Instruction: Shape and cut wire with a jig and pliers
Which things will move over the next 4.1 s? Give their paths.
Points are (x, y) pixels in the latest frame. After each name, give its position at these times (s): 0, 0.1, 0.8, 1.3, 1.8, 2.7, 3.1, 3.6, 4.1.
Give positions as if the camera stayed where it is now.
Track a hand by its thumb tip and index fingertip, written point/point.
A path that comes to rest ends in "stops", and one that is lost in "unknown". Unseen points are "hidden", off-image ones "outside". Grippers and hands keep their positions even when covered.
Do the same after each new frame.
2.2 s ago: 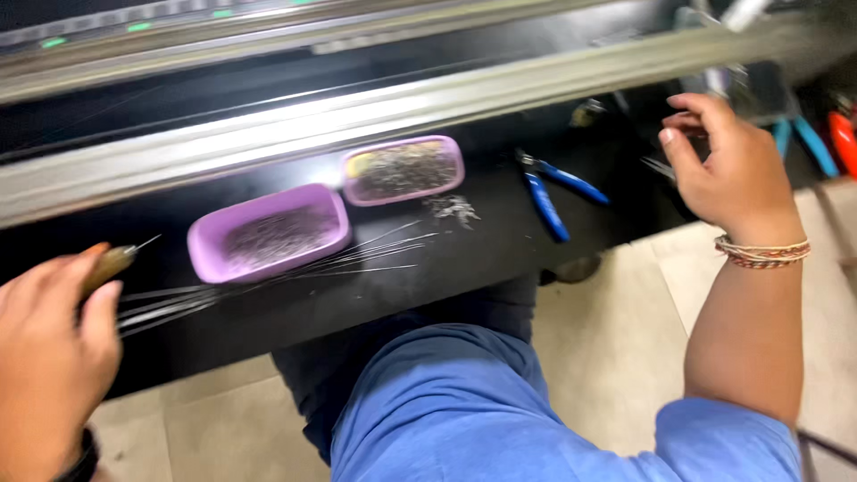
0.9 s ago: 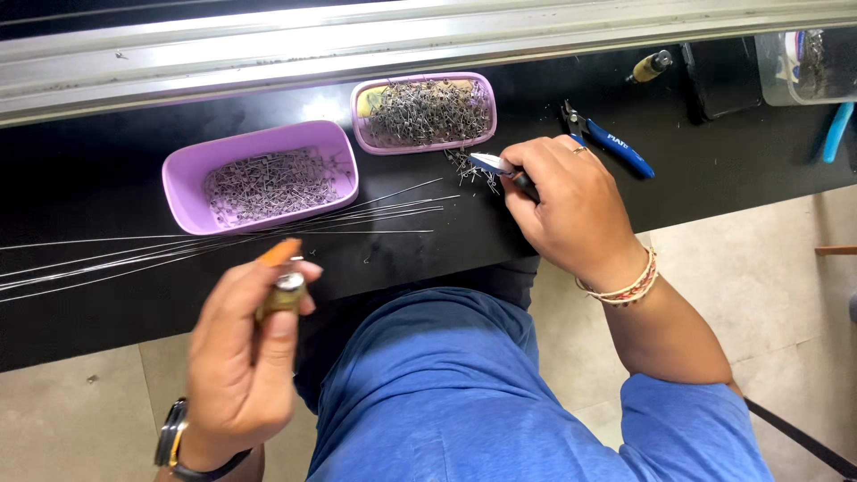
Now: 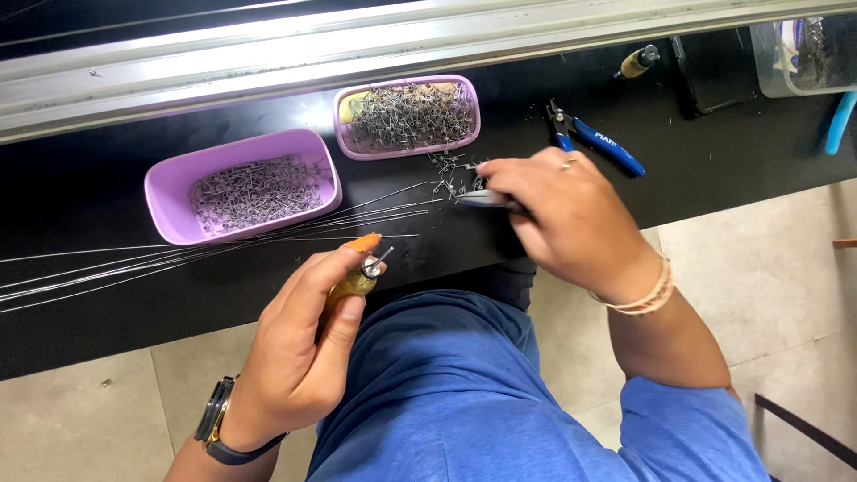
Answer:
wooden-handled pin jig: (356, 280) (353, 282) (357, 285) (390, 275) (379, 274) (321, 227) (291, 228) (291, 242) (276, 265)
black-handled flat-nose pliers: (509, 202) (538, 196) (512, 201) (497, 194) (475, 203) (504, 178) (456, 228) (430, 236) (436, 255)
small coiled wire piece: hidden hidden hidden (468, 244) (454, 242) (376, 187) (362, 178) (379, 196) (377, 218)
left hand: (354, 303)/(366, 251) (351, 302)/(361, 254) (382, 298)/(379, 247) (414, 277)/(412, 244) (408, 264)/(445, 256) (357, 233)/(374, 178) (341, 226)/(362, 165) (346, 242)/(364, 183) (340, 267)/(344, 224)
right hand: (521, 207)/(490, 191) (550, 195)/(527, 193) (527, 206)/(505, 198) (475, 241)/(485, 210) (464, 246)/(462, 219) (542, 204)/(474, 135) (466, 271)/(465, 189) (443, 275)/(430, 198) (459, 304)/(429, 218)

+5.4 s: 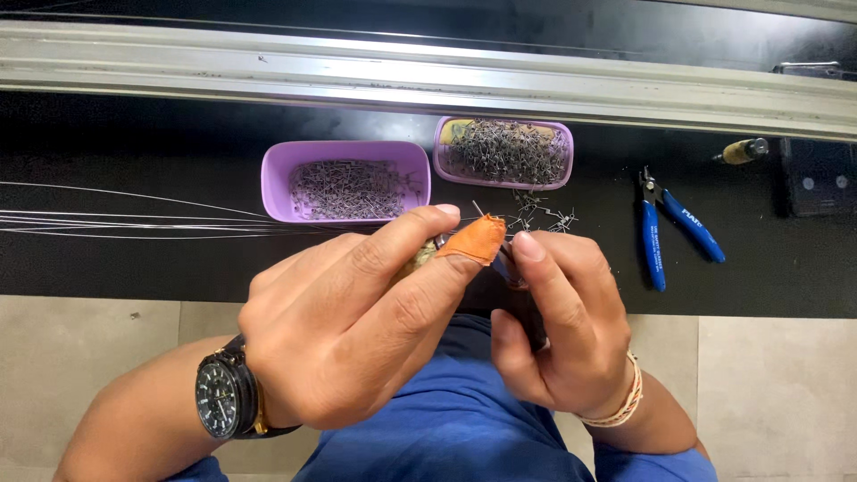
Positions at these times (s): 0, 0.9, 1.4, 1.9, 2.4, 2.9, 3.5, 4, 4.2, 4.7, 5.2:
wooden-handled pin jig: (420, 256) (403, 273) (378, 290) (359, 277) (343, 264) (327, 253) (323, 241) (290, 207) (291, 213) (359, 230) (434, 250)
black-handled flat-nose pliers: (516, 281) (515, 298) (539, 309) (477, 392) (462, 395) (493, 274) (513, 249) (567, 247) (549, 243) (591, 242) (604, 231)
small coiled wire piece: (485, 217) (482, 248) (452, 283) (339, 422) (358, 427) (392, 224) (386, 205) hidden hidden hidden hidden
small coiled wire piece: hidden hidden hidden hidden hidden hidden hidden hidden hidden (554, 296) (474, 297)
left hand: (444, 278)/(476, 246) (464, 281)/(476, 251) (451, 328)/(444, 280) (333, 437)/(334, 398) (346, 444)/(350, 405) (391, 257)/(395, 225) (386, 232)/(383, 206) (316, 191)/(321, 161) (323, 196)/(317, 159) (510, 298)/(540, 282) (457, 239)/(469, 204)
right hand: (505, 316)/(526, 246) (526, 342)/(521, 263) (545, 371)/(533, 272) (495, 401)/(450, 392) (453, 369)/(413, 392) (496, 323)/(482, 237) (500, 307)/(515, 195) (568, 255)/(557, 241) (563, 253)/(544, 235) (569, 282)/(565, 249) (558, 250)/(595, 251)

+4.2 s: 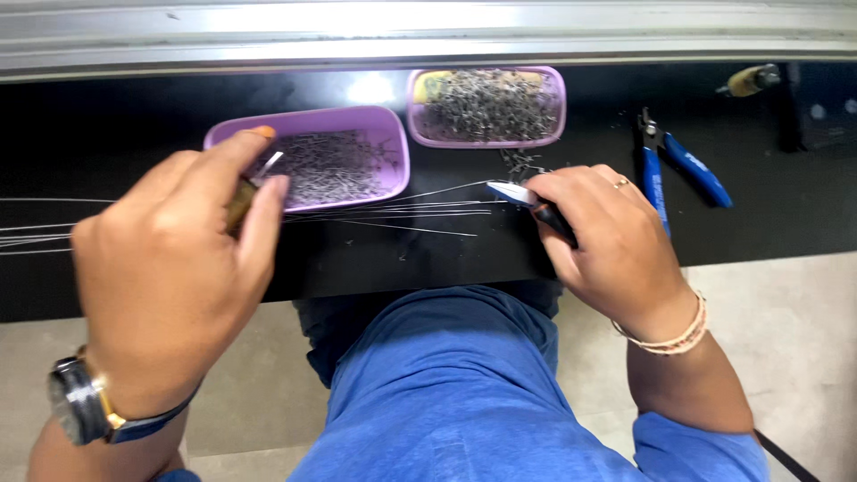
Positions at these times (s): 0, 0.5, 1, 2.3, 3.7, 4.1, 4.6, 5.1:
wooden-handled pin jig: (242, 201) (322, 214) (409, 229) (444, 316) (396, 280) (391, 281) (407, 289) (406, 269)
black-handled flat-nose pliers: (536, 204) (584, 204) (595, 187) (646, 278) (554, 284) (533, 273) (560, 267) (509, 280)
small coiled wire piece: hidden (545, 267) (458, 277) (536, 264) (495, 240) (493, 242) (473, 244) (476, 220)
left hand: (277, 177)/(262, 134) (497, 277)/(530, 259) (434, 213)/(443, 172) (511, 320)/(512, 257) (468, 294)/(475, 247) (466, 295)/(471, 247) (457, 259)/(462, 223) (448, 276)/(457, 260)
right hand: (551, 212)/(530, 195) (561, 252)/(555, 214) (546, 211)/(587, 210) (550, 266)/(607, 257) (591, 327)/(542, 245) (556, 332)/(538, 241) (557, 319)/(570, 227) (514, 305)/(531, 241)

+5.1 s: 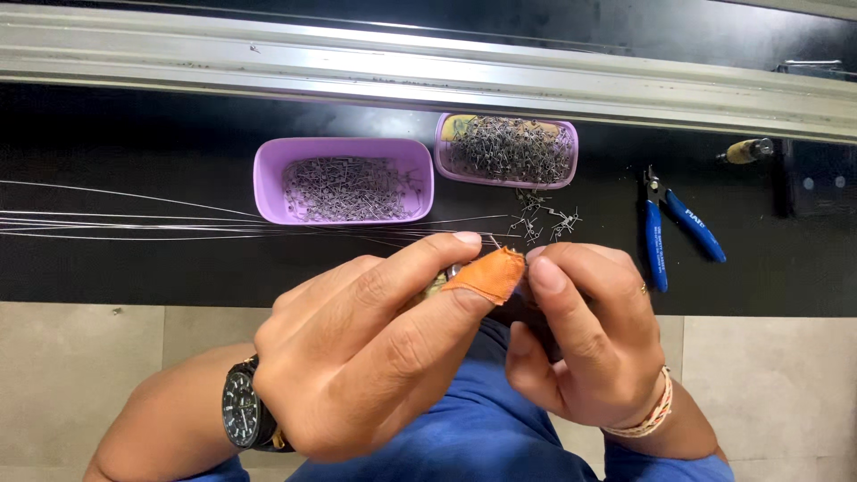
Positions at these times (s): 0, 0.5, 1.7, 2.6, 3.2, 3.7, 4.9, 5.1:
wooden-handled pin jig: (439, 281) (402, 286) (385, 304) (366, 288) (353, 277) (360, 270) (445, 315) (493, 329)
black-handled flat-nose pliers: (522, 305) (545, 310) (565, 326) (488, 398) (502, 284) (500, 280) (665, 264) (708, 301)
small coiled wire piece: (501, 246) (489, 257) (458, 289) (383, 434) (442, 241) (444, 241) hidden hidden
small coiled wire piece: hidden hidden hidden hidden hidden hidden (585, 279) (600, 296)
left hand: (474, 292)/(487, 277) (465, 302)/(477, 263) (458, 328)/(447, 289) (365, 456)/(376, 409) (423, 283)/(434, 245) (428, 271)/(434, 243) (505, 321)/(516, 267) (552, 346)/(566, 279)
right hand: (524, 329)/(546, 270) (558, 374)/(547, 277) (571, 369)/(556, 292) (486, 376)/(444, 406) (519, 333)/(501, 254) (513, 340)/(501, 249) (595, 286)/(626, 258) (609, 305)/(662, 284)

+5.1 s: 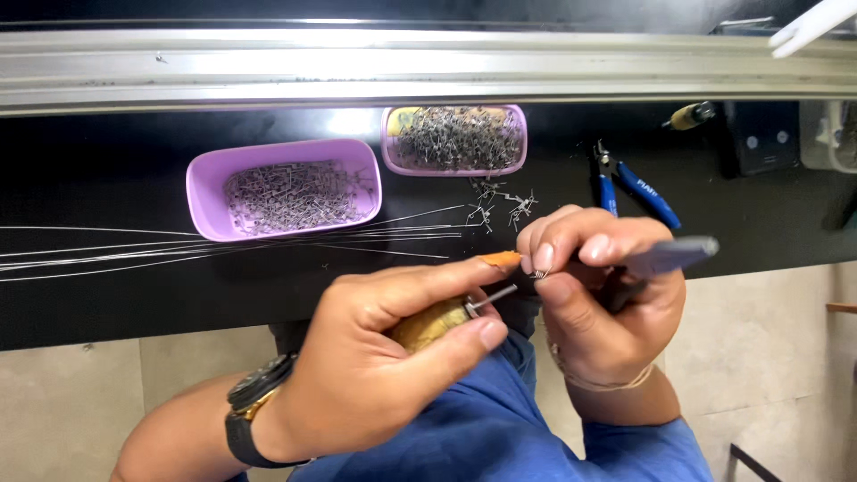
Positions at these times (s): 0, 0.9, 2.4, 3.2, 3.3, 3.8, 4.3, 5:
wooden-handled pin jig: (437, 321) (387, 273) hidden (349, 284) (345, 286) (341, 317) (296, 346) (305, 283)
black-handled flat-nose pliers: (640, 268) (553, 256) (508, 286) (505, 283) (503, 284) (496, 325) (513, 322) (482, 374)
small coiled wire piece: (540, 274) (475, 229) (449, 222) (437, 242) (434, 242) (457, 304) (369, 343) (369, 422)
left hand: (497, 331)/(504, 262) (449, 282)/(457, 227) (416, 268)/(430, 256) (415, 287)/(426, 248) (413, 290)/(419, 246) (428, 319)/(429, 303) (384, 357)/(359, 326) (345, 449)/(355, 405)
right hand: (550, 283)/(596, 256) (559, 303)/(523, 207) (518, 333)/(519, 254) (529, 350)/(497, 240) (523, 343)/(505, 249) (521, 357)/(481, 293) (542, 352)/(518, 310) (468, 366)/(436, 383)

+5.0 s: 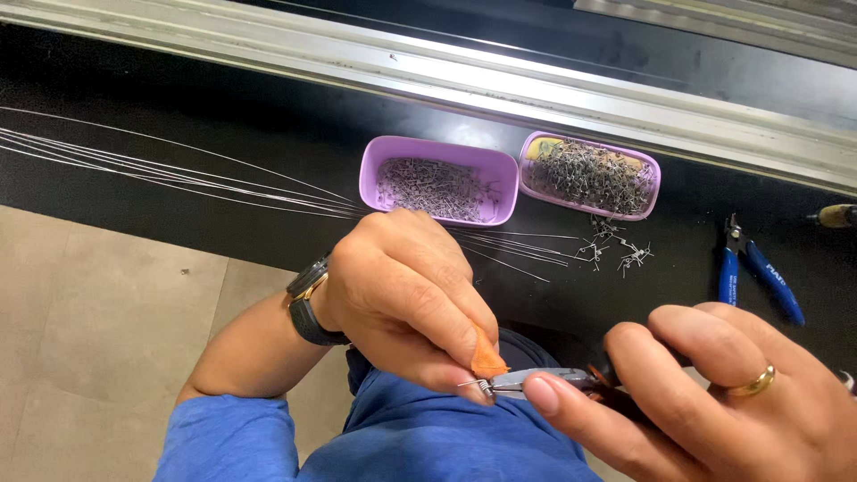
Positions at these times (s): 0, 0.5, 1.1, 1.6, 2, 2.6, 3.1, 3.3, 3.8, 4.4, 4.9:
wooden-handled pin jig: (455, 254) (459, 229) (483, 250) hidden hidden hidden hidden hidden (440, 182) (543, 289) (546, 294)
black-handled flat-nose pliers: (589, 383) (761, 296) (800, 296) (684, 372) (662, 364) (638, 343) (721, 275) (655, 279) (622, 243) (688, 245) (661, 332)
blue-handled wire cutters: (743, 262) (743, 262) (769, 285) (721, 284) (692, 274) (682, 274) (729, 232) (773, 229) stops
small coiled wire piece: (483, 386) (527, 224) (561, 247) (605, 286) (595, 293) hidden hidden hidden hidden hidden hidden
small coiled wire piece: hidden hidden hidden hidden hidden hidden hidden hidden hidden (627, 286) (616, 303)
left hand: (476, 392)/(485, 363) (517, 243)/(527, 225) (549, 256)/(560, 244) (593, 291)/(597, 280) (583, 296)/(592, 280) (579, 283)/(583, 273) (422, 174)/(436, 157) (428, 181)/(444, 160) (437, 191)/(441, 165) (586, 311)/(610, 241) (598, 321)/(614, 244)
right hand: (571, 374)/(547, 375) (694, 305)/(769, 285) (767, 326)/(810, 292) (700, 355)/(705, 332) (680, 339)/(690, 325) (688, 304)/(684, 313) (703, 271)/(725, 276) (660, 282)/(655, 271) (638, 260)/(627, 237) (637, 282)/(667, 253) (646, 308)/(643, 301)

